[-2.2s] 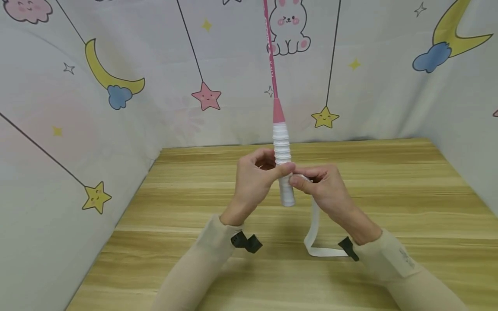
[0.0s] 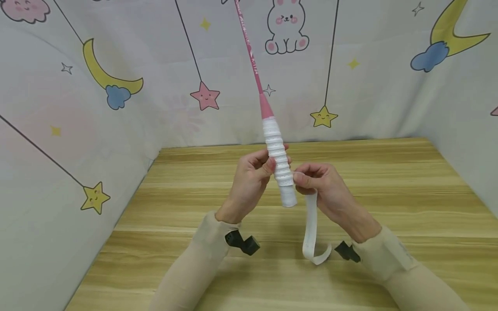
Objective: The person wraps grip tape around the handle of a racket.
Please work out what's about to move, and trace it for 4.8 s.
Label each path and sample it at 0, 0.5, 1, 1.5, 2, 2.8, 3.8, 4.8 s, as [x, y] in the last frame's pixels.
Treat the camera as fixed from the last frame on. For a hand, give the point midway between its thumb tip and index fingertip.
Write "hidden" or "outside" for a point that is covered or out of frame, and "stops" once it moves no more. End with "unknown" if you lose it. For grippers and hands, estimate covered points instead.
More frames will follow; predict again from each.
pink badminton racket: [265, 107] [270, 108] [273, 107] [276, 109] [271, 111] [267, 112] [274, 109] [272, 107]

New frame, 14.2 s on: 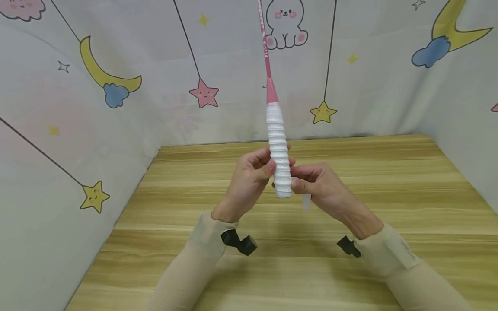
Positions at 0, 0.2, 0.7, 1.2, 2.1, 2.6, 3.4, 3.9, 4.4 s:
pink badminton racket: [272, 92] [271, 92] [276, 91] [270, 89] [276, 87] [269, 89] [267, 89] [274, 86] [283, 86]

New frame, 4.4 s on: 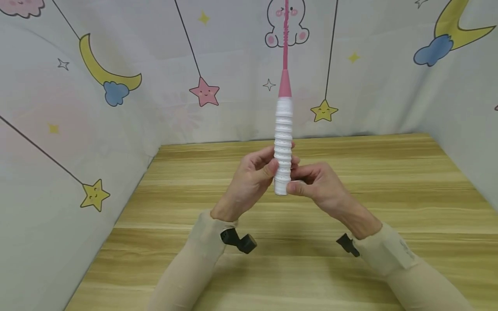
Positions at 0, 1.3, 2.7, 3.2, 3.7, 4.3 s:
pink badminton racket: [285, 85] [274, 88] [274, 87] [266, 85] [269, 85] [271, 85]

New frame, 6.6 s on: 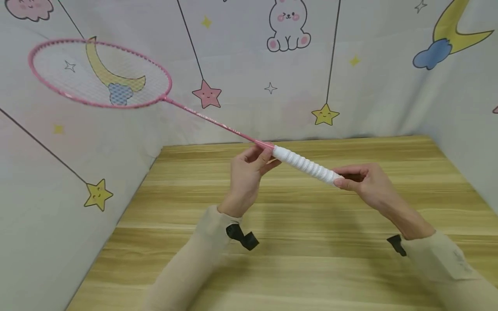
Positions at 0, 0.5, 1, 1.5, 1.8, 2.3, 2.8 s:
pink badminton racket: [246, 137] [246, 155] [249, 163] [252, 165] stops
left hand: [269, 147] [270, 158] [274, 164] [271, 164] stops
right hand: [325, 177] [331, 171] [332, 166] [331, 164] [328, 163] stops

